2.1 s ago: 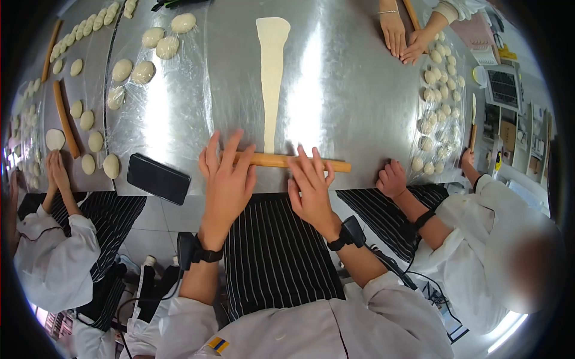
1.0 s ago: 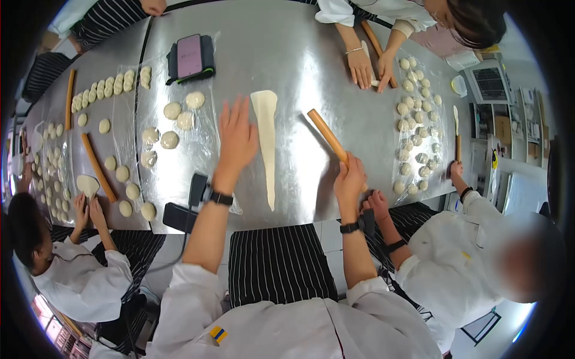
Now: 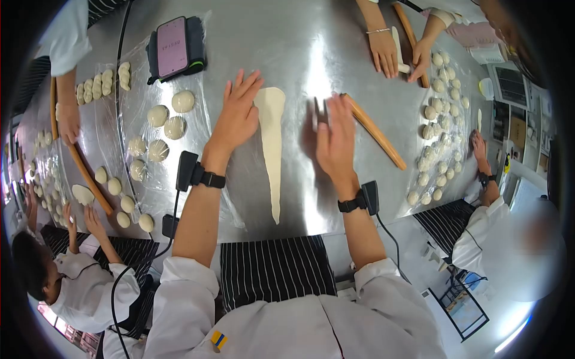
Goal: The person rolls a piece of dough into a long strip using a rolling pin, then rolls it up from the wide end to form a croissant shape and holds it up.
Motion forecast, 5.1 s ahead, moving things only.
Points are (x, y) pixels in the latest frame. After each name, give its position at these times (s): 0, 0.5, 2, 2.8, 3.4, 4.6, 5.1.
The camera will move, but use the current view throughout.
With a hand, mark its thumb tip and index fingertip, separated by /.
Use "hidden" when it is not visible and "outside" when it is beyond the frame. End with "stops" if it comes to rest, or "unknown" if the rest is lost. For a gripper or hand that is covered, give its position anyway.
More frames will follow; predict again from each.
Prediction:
tapered piece of croissant dough: (271, 148) (273, 148) (272, 154) (270, 152) (273, 158) stops
left hand: (248, 108)/(263, 80) (247, 115)/(268, 89) (254, 130)/(265, 99) (256, 146)/(263, 114) (255, 149)/(265, 117) (261, 161)/(264, 129) (259, 155)/(267, 125)
right hand: (325, 125)/(335, 100) (268, 110)/(272, 86) (272, 128)/(275, 101) unknown

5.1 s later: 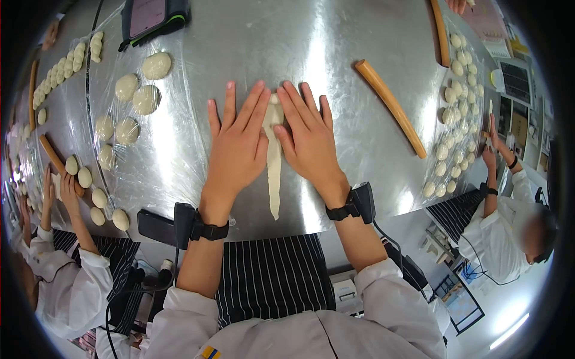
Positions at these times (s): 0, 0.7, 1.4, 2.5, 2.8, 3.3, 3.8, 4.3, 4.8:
left hand: (254, 131)/(266, 91) (253, 133)/(262, 95) (249, 132)/(266, 95) (256, 125)/(258, 109) (254, 126)/(258, 111) (259, 133)/(260, 116) (263, 139)/(263, 120) (261, 135)/(261, 117) (259, 144)/(259, 125)
right hand: (276, 126)/(280, 91) (279, 131)/(281, 95) (271, 131)/(272, 95) (277, 135)/(274, 104) (278, 139)/(274, 108) (281, 147)/(278, 116) (279, 153)/(279, 119) (281, 142)/(289, 103) (283, 151)/(276, 126)

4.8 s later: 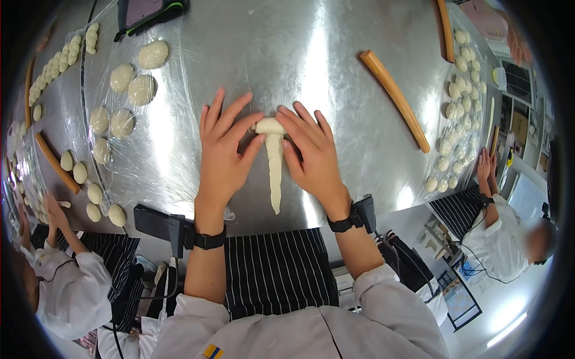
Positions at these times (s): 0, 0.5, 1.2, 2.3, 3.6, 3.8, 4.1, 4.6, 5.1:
tapered piece of croissant dough: (273, 140) (272, 140) (274, 152) (274, 165) (274, 161) (275, 162) (275, 164) stops
left hand: (260, 136)/(260, 116) (258, 135)/(259, 118) (261, 151)/(266, 130) (260, 170)/(272, 144) (260, 162)/(264, 145) (263, 165)/(267, 147) (266, 169)/(267, 148) (270, 170)/(277, 152) (249, 187)/(258, 171)
right hand: (285, 143)/(278, 116) (282, 139)/(275, 114) (288, 156)/(274, 132) (289, 171)/(274, 153) (285, 160)/(282, 148) (287, 164)/(284, 153) (291, 170)/(285, 154) (284, 222)/(286, 211) (281, 213)/(281, 212)

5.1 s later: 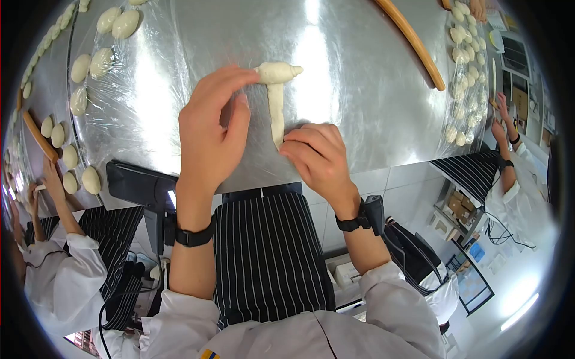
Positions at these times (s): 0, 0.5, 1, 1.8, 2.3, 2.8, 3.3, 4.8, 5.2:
tapered piece of croissant dough: (277, 80) (275, 79) (274, 77) (275, 76) (275, 74) (277, 73) (277, 71) (281, 87) (282, 95)
left hand: (241, 101)/(253, 76) (231, 131)/(243, 110) (272, 148)/(277, 130) (275, 148)/(280, 137) (261, 148)/(273, 129) (249, 81)/(265, 57) (245, 81)/(271, 49) (266, 91)/(275, 72) (268, 95)/(279, 81)
right hand: (286, 154)/(287, 150) (283, 156)/(284, 147) (280, 144)/(285, 136) (293, 116)/(266, 125) (285, 108)/(267, 116) (281, 101)/(274, 112) (286, 99)/(273, 106) (289, 115)/(271, 120) (277, 123)/(266, 121)

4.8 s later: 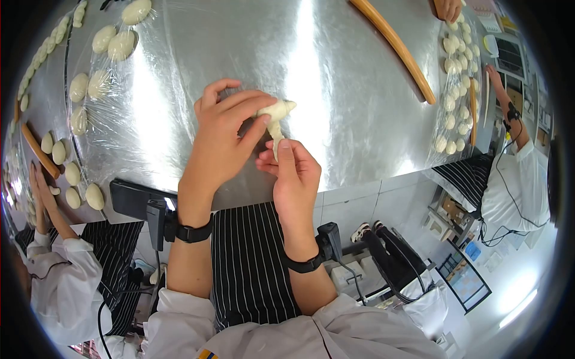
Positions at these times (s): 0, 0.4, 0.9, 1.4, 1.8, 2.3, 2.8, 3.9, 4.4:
tapered piece of croissant dough: (274, 113) (275, 121) (278, 122) (279, 126) (278, 130) (279, 135) (279, 142) (280, 146) (280, 148)
left hand: (260, 118)/(268, 99) (262, 123)/(272, 108) (260, 128)/(271, 112) (263, 135)/(277, 120) (261, 139)/(275, 118) (262, 146)/(278, 126) (263, 154)/(276, 142) (267, 157)/(278, 140) (265, 159)/(278, 144)
right hand: (282, 140)/(265, 143) (271, 148)/(260, 144) (274, 151)/(263, 146) (278, 149)/(264, 147) (279, 151)/(266, 148) (280, 153)/(266, 150) (280, 160)/(266, 158) (281, 164)/(268, 170) (279, 168)/(267, 171)

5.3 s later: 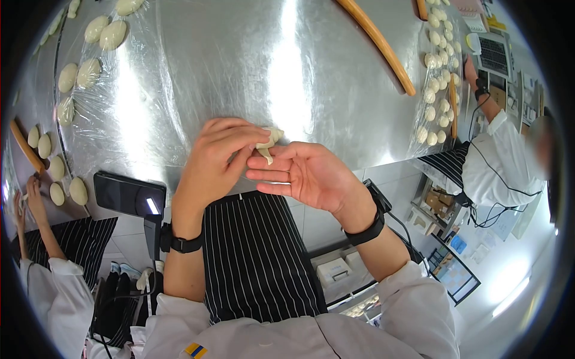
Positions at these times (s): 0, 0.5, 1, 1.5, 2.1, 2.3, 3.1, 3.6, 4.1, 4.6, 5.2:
tapered piece of croissant dough: (267, 139) (264, 142) (264, 146) (263, 144) (265, 149) (266, 152) (270, 159) (272, 160) (271, 162) (265, 161) (262, 161)
left hand: (251, 146)/(264, 137) (250, 150)/(260, 133) (251, 155)/(260, 138) (246, 152)/(256, 131) (250, 158)/(261, 145) (251, 161)/(261, 151) (258, 170)/(267, 159) (257, 175)/(269, 167) (255, 175)/(268, 165) (247, 173)/(262, 151) (250, 171)/(256, 148)
right hand: (278, 149)/(256, 154) (271, 157)/(256, 162) (266, 162)/(255, 172) (267, 162)/(255, 171) (265, 165)/(255, 173) (266, 170)/(256, 175) (271, 176)/(257, 181) (277, 173)/(263, 181) (282, 176)/(262, 182) (289, 185)/(265, 182) (267, 175)/(266, 145)

